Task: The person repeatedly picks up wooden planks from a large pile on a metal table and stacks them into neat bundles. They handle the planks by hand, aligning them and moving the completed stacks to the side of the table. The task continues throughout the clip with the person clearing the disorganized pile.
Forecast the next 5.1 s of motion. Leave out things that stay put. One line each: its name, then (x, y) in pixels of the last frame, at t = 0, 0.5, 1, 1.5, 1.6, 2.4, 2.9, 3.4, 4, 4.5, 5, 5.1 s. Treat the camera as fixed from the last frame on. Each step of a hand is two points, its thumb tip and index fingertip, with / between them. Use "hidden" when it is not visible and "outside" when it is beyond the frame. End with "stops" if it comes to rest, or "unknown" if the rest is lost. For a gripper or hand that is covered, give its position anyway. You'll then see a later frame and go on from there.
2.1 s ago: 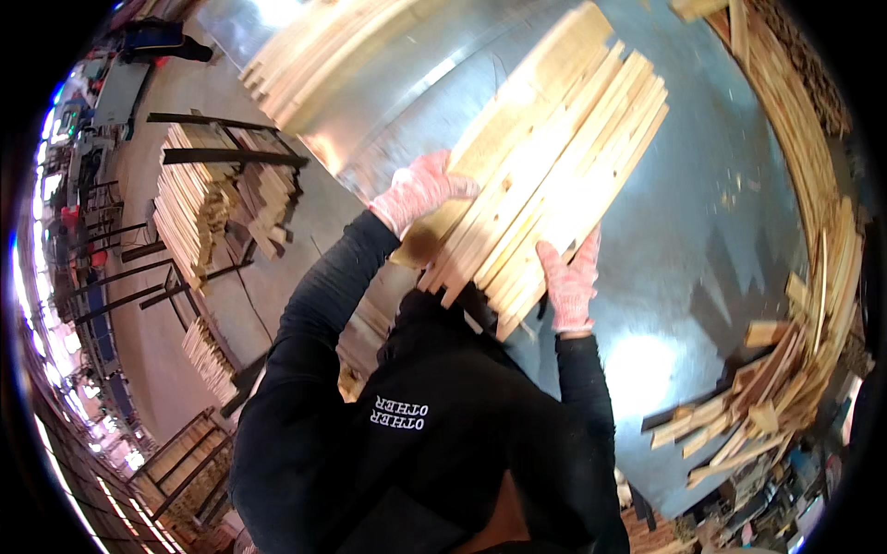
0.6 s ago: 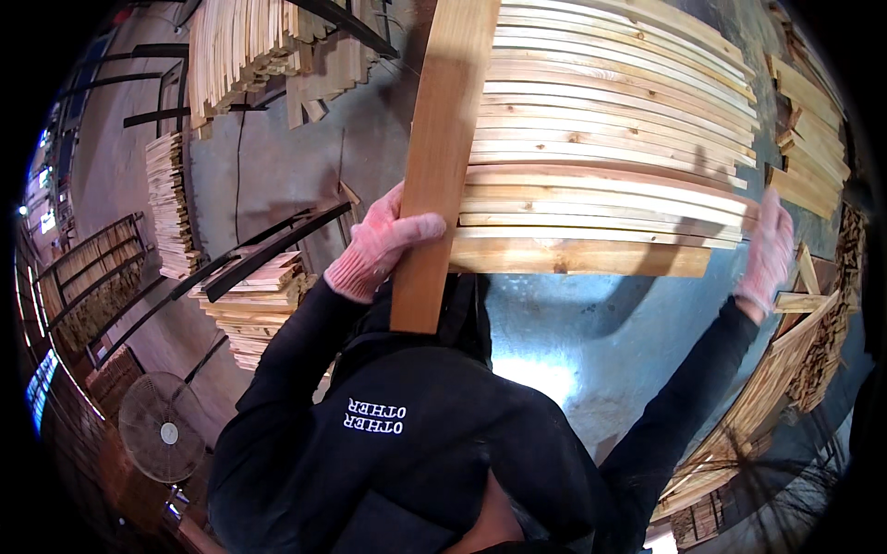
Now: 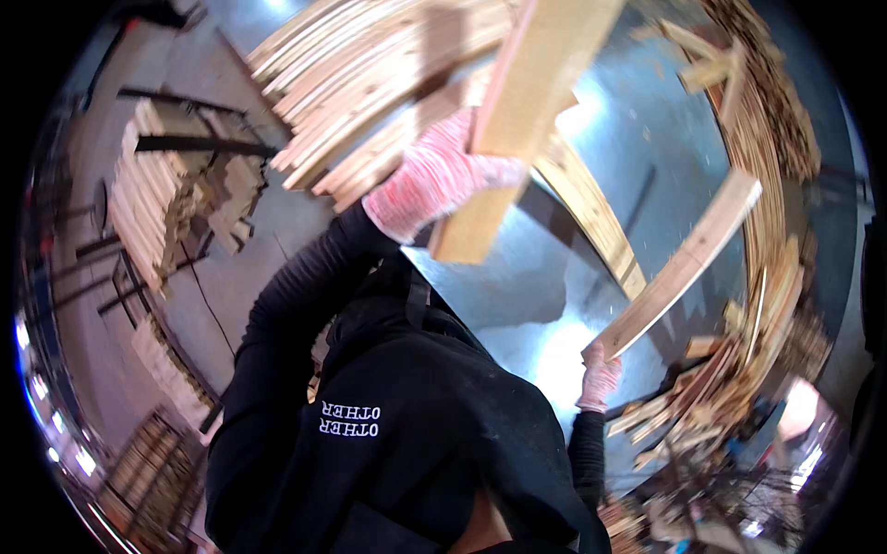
bundle of pale planks: (402, 138) (402, 138) (402, 138) (402, 138) (402, 138) (418, 51) (414, 39) stops
wide tan plank: (527, 97) (625, 233) (606, 263) hidden hidden hidden hidden hidden hidden hidden hidden hidden
pale wooden plank: (682, 270) (641, 348) (613, 300) hidden hidden hidden hidden hidden hidden hidden hidden hidden
yellowish wooden plank: (589, 208) (589, 208) (571, 239) hidden hidden hidden hidden hidden hidden hidden hidden hidden
orange-brown plank: (520, 141) (520, 141) (520, 141) (505, 147) (495, 135) (447, 69) hidden hidden hidden hidden hidden hidden
small bundle of planks: hidden hidden hidden (607, 296) (605, 297) (585, 217) (579, 211) (630, 293) (608, 345) (611, 317) (585, 232) (589, 230)
left hand: (518, 175)/(502, 124) (585, 220)/(617, 204) (573, 277)/(576, 251) (479, 205)/(463, 152) (447, 180)/(436, 128) (393, 100)/(374, 55) (544, 266)/(534, 217) (468, 178)/(485, 168) (572, 171)/(602, 194) (513, 183)/(508, 136) (550, 253)/(540, 205) (552, 268)/(543, 211)
right hand: (597, 340)/(603, 341) (567, 347)/(570, 349) (535, 321)/(537, 318) (542, 316)/(584, 317) (545, 313)/(588, 316) (520, 250)/(579, 247) (548, 245)/(566, 233) (605, 325)/(617, 319) (570, 369)/(582, 365) (573, 343)/(585, 338) (544, 274)/(562, 257) (546, 275)/(560, 255)

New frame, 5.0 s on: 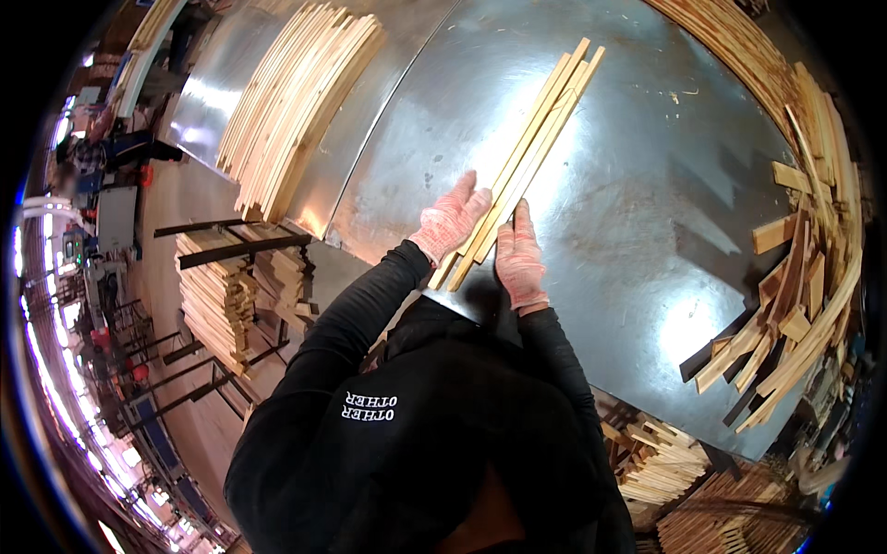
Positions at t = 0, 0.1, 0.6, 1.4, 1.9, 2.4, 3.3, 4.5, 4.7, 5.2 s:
small bundle of planks: (524, 163) (530, 160) (429, 171) (200, 323) hidden hidden hidden hidden hidden hidden
pile of loose planks: (783, 305) (783, 305) (783, 305) (783, 305) (783, 305) (783, 305) (787, 302) (701, 246) (675, 222) (682, 219)
left hand: (493, 201)/(469, 166) (508, 216)/(475, 169) (436, 269)/(413, 215) (213, 320)/(211, 335) (204, 293)/(199, 300) (412, 234)/(426, 211) (761, 211)/(760, 221) (529, 275)/(534, 283) (539, 282)/(545, 289) (607, 266)/(604, 269)
right hand: (506, 225)/(523, 202) (513, 226)/(523, 201) (512, 137)/(495, 131) (221, 267)/(221, 252) (245, 272)/(245, 255) (572, 288)/(593, 272) (805, 325)/(818, 315) (660, 276)/(665, 246) (637, 338)/(671, 291) (687, 316)/(723, 286)

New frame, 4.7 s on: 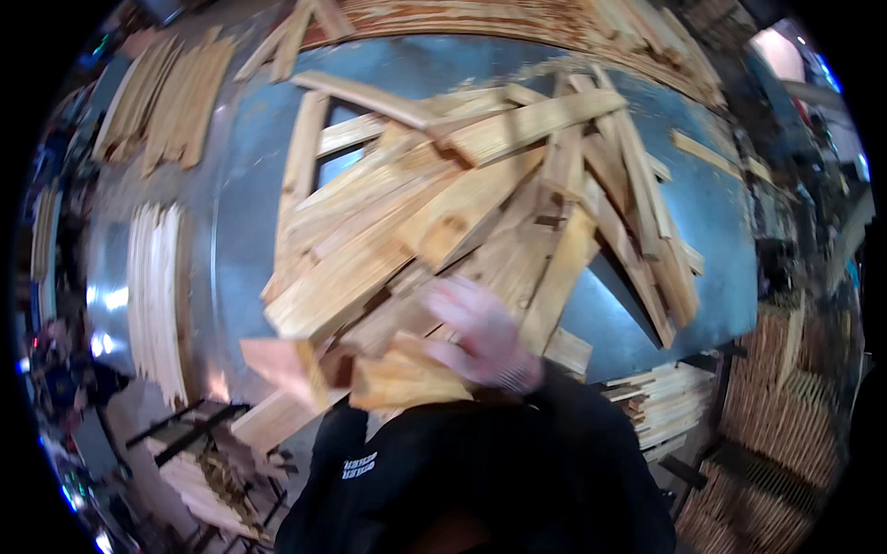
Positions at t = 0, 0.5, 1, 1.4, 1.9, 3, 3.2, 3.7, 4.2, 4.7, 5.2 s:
pile of loose planks: (471, 222) (499, 207) (466, 207) (487, 188) stops
light brown plank: hidden (276, 340) (278, 365) (268, 311) (260, 291) (280, 295) (281, 302) (251, 293) (178, 340) (214, 330) (171, 323)
narrow pale plank: hidden hidden hidden (460, 414) (292, 233) (289, 314) (281, 319) (256, 284) hidden hidden hidden
few reddish planks: hidden hidden hidden hidden hidden (538, 177) (537, 187) (225, 218) (257, 228) (248, 293) (283, 285)
left hand: (389, 349)/(401, 351) (453, 295)/(456, 298) (287, 372)/(274, 391) (275, 307)/(237, 305) (254, 301)/(253, 286) (277, 293)/(282, 285) (287, 323)/(274, 302) (234, 294)/(242, 287) (173, 336)/(181, 328) (213, 333)/(222, 321) (176, 334)/(177, 329)
right hand: (440, 364)/(446, 305) (539, 292)/(553, 242) (433, 254)/(434, 197) (415, 410)/(433, 388) (288, 335)/(306, 292) (574, 266)/(607, 218) (565, 268)/(584, 233) (240, 274)/(278, 240) (265, 273)/(289, 253) (216, 336)/(238, 308) (309, 344)/(314, 295)

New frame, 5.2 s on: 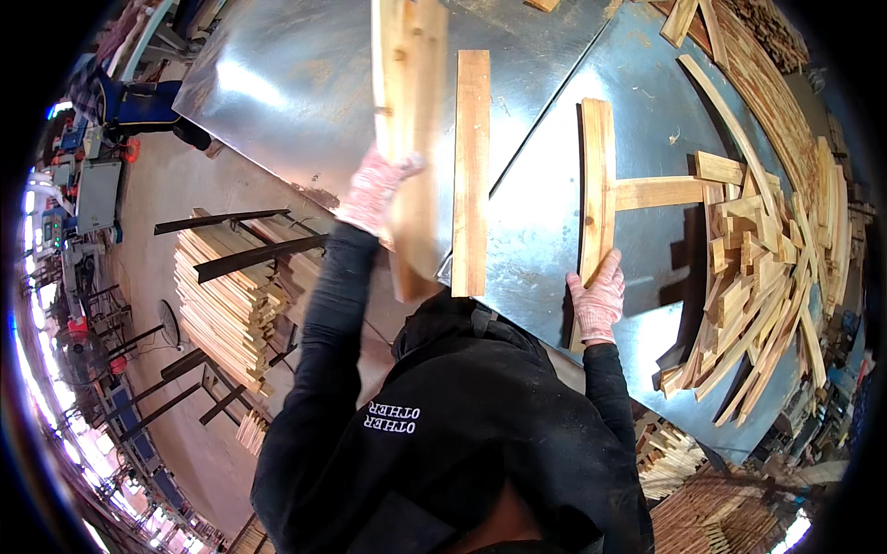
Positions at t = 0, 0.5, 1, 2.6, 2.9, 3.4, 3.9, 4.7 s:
light brown plank: (409, 138) (379, 143) (397, 145) (390, 127) (390, 138) (393, 125) stops
few reddish planks: (597, 215) (455, 145) (492, 167) (415, 132) (411, 145) (415, 129) stops
broad wooden plank: hidden hidden hidden (661, 264) (643, 274) (624, 150) outside outside
pale grained plank: hidden hidden hidden hidden hidden hidden (716, 64) (733, 92)
left hand: (412, 159)/(404, 149) (379, 161)/(351, 136) (401, 163)/(369, 135) (406, 162)/(363, 143) (413, 180)/(357, 148) (500, 205)/(477, 168) (540, 18)/(523, 16) (653, 33)/(674, 31)
right hand: (568, 278)/(617, 247) (453, 247)/(491, 195) (511, 237)/(479, 206) (634, 267)/(649, 262) (660, 349)/(632, 293) (646, 176)/(614, 128) (731, 178)/(749, 164) (712, 275)/(744, 273)

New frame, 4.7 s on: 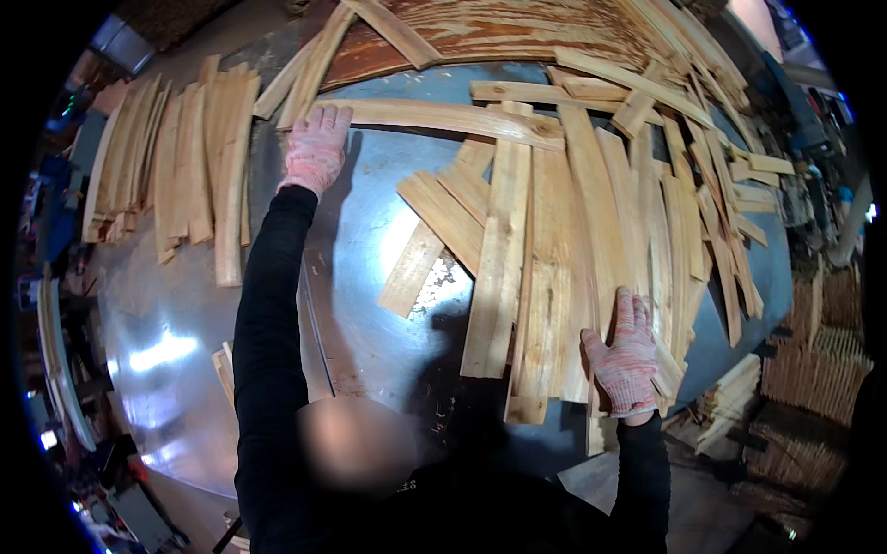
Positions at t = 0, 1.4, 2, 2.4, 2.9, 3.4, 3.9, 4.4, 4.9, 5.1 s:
pale grained plank: (437, 118) (366, 358) (370, 421) (404, 408) (160, 213) (192, 226) hidden hidden hidden hidden
brown wooden plank: hidden (589, 357) (587, 497) outside (357, 451) (273, 424) (249, 460) (248, 500) (248, 518) (248, 518)
tan wooden plank: hidden (387, 207) (387, 207) (387, 207) (387, 207) (387, 207) (337, 392) (272, 472) (255, 517) (255, 517)
pair of pale planks: (499, 235) (499, 235) (499, 235) (499, 235) (499, 235) (499, 235) (499, 235) (499, 235) (520, 232) (462, 323)
left hand: (335, 141)/(348, 109) (390, 402)/(392, 381) (407, 457)/(417, 428) (435, 431)/(437, 403) (214, 256)/(201, 264) (328, 406)/(312, 378) (326, 480)/(290, 476) (291, 481)/(291, 474) (318, 472)/(268, 464) (370, 429)/(363, 405)
right hand: (591, 336)/(630, 290) (612, 352)/(639, 315) (637, 423)/(628, 374) (494, 454)/(495, 407) (509, 425)/(517, 377) (378, 308)/(409, 273) (359, 407)/(373, 369) (328, 478)/(324, 443) (468, 320)/(495, 288) (478, 383)/(496, 342)

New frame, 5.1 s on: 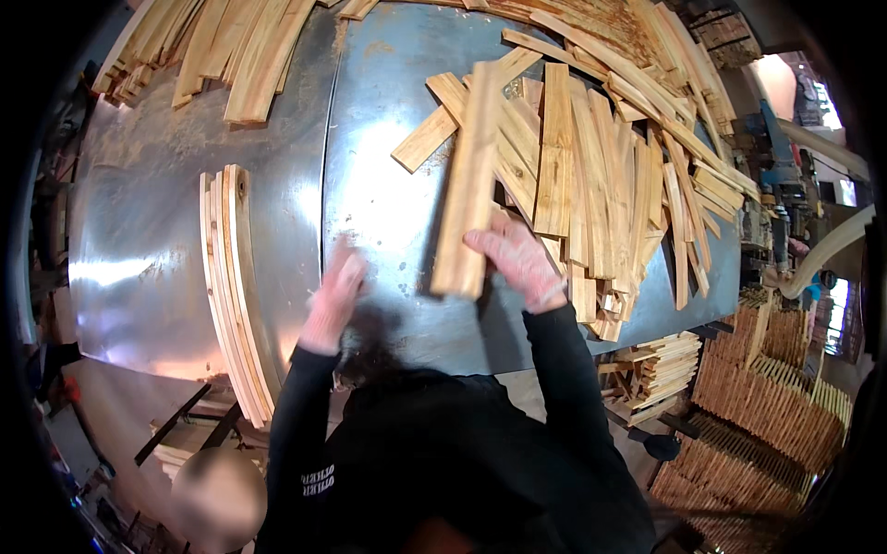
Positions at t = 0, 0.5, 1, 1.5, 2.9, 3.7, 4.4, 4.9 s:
pair of pale planks: (471, 180) (465, 213) (325, 260) (260, 300) stops
yellow-tan plank: (554, 150) (537, 192) (509, 166) (380, 257) (396, 251) (384, 238) (283, 50) (283, 50)
pinkish wooden plank: hidden hidden hidden hidden (487, 203) (417, 226) (333, 236) (260, 227)
left hand: (357, 265)/(351, 248) (466, 253)/(484, 259) (360, 316)/(333, 301) (387, 291)/(385, 275) (412, 312)/(416, 295) (373, 299)/(412, 291) (366, 331)/(354, 333) (302, 313)/(260, 289)
right hand: (481, 220)/(498, 198) (506, 274)/(528, 229) (532, 219)/(534, 205) (456, 291)/(455, 258) (506, 309)/(510, 278) (443, 316)/(430, 281) (314, 173)/(353, 135) (345, 237)/(323, 229)

